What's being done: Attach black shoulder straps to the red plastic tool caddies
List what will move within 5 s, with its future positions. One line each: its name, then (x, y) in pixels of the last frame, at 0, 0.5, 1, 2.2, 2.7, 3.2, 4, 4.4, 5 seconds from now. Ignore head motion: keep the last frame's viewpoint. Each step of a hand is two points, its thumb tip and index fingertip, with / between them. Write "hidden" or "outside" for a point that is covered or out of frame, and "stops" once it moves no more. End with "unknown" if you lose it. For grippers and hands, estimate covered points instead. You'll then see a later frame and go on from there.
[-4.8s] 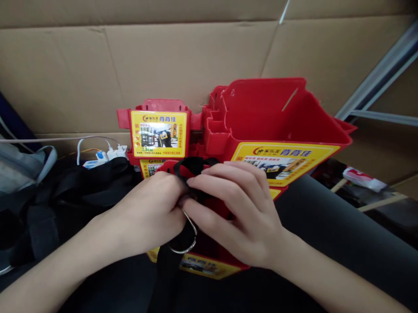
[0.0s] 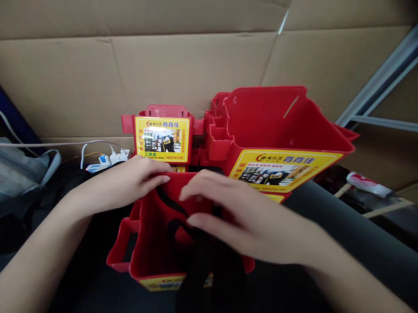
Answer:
black shoulder strap with metal ring: (206, 243) (206, 242) (230, 216) (165, 238) (182, 230) (188, 231) (196, 236) (197, 253) (197, 256)
red plastic tool caddy with yellow label: (176, 233) (178, 232) (183, 229) (154, 236) (152, 236) (154, 235) (153, 240) (147, 244) (147, 245)
left hand: (171, 178)/(175, 181) (175, 178)/(176, 181) (172, 177)/(180, 174) (150, 177)/(159, 176) (151, 178)/(159, 177) (152, 178)/(160, 177) (153, 180)/(161, 181) stops
right hand: (196, 211)/(186, 198) (220, 242)/(220, 268) (232, 182)/(215, 159) (251, 193)/(244, 186) (232, 215)/(225, 211) (221, 203)/(217, 209) (219, 203)/(210, 209) (227, 222)/(208, 206) unknown

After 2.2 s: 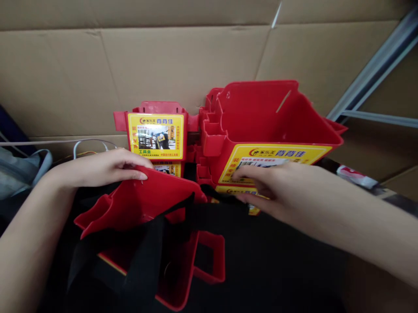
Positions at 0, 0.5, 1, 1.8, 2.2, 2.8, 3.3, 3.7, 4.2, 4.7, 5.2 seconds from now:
black shoulder strap with metal ring: (160, 235) (178, 226) (183, 227) (191, 231) (193, 247) (193, 251) (193, 253) (201, 246) (205, 245) (209, 209) (195, 192)
red plastic tool caddy with yellow label: (149, 233) (147, 233) (149, 232) (148, 237) (142, 241) (142, 242) (144, 243) (148, 242) (148, 240) (151, 216) (157, 203)
left hand: (145, 174)/(154, 173) (145, 175)/(154, 174) (147, 176)/(155, 174) (148, 177)/(156, 178) (147, 179)/(157, 181) (147, 179)/(156, 181) (147, 180)/(155, 183) (148, 177)/(157, 179) (150, 179)/(157, 181) (145, 168)/(142, 172) (145, 162)/(133, 161)
right hand: (245, 188)/(238, 180) (227, 209)/(220, 206) (216, 198)/(212, 204) (214, 198)/(205, 204) (222, 217)/(203, 201) unknown

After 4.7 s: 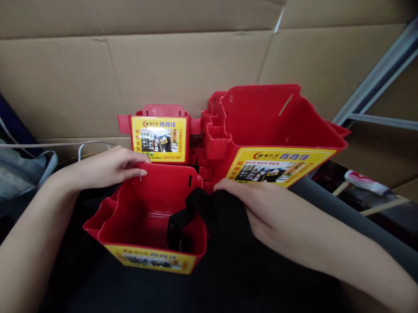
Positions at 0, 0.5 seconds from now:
black shoulder strap with metal ring: (212, 213) (198, 195)
red plastic tool caddy with yellow label: (153, 219) (160, 206)
left hand: (148, 171)/(145, 174) (148, 164)/(137, 164)
right hand: (236, 198)/(215, 194) (218, 191)/(212, 187)

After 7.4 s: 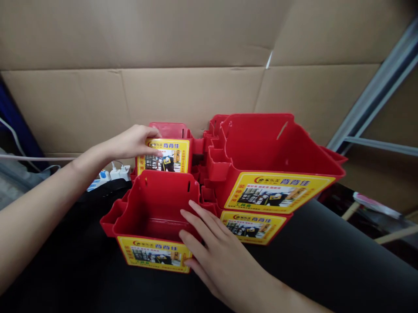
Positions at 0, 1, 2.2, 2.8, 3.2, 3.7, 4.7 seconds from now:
red plastic tool caddy with yellow label: (159, 222) (151, 219) (157, 210) (157, 214) stops
left hand: (164, 153)/(161, 146) (160, 151)/(158, 141) (175, 235)/(188, 221) outside/(213, 284) outside/(213, 282) outside/(212, 288) outside/(213, 290)
right hand: (188, 253)/(179, 231) (176, 254)/(171, 237) (262, 234)/(239, 230) (217, 278)/(198, 248) (216, 283)/(199, 251) (216, 286)/(197, 256) (217, 287)/(200, 261)

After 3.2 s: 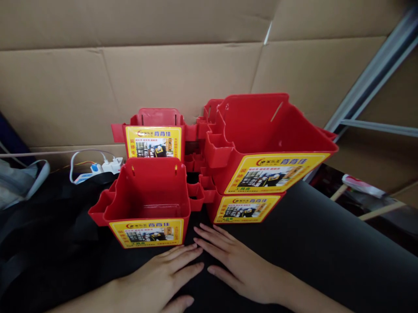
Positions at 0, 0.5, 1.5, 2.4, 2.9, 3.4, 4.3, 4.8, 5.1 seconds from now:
red plastic tool caddy with yellow label: (268, 145) (268, 145) (268, 145) (263, 143) (283, 127) (263, 176) (235, 246) (219, 256) (218, 259)
left hand: (189, 301)/(208, 264) (186, 295)/(207, 269) (187, 304)/(208, 271) (186, 303)/(208, 270) (186, 301)/(208, 271) (183, 273)/(196, 237) (166, 247)/(171, 258) unknown
right hand: (210, 265)/(194, 237) (210, 267)/(193, 241) (211, 268)/(195, 245) (289, 171)/(311, 135) (316, 153)/(331, 142) unknown

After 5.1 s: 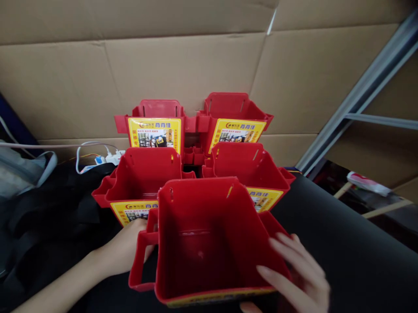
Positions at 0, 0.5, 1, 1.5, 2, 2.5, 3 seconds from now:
black shoulder strap: hidden (75, 184) (95, 167) (127, 173) (199, 144) (202, 154) (201, 161)
right hand: (249, 282)/(254, 267) (249, 274)/(253, 249) (247, 278)/(251, 255) (209, 171)/(194, 138) (254, 119)/(252, 128) (255, 159)/(252, 127) (223, 150)/(216, 147)

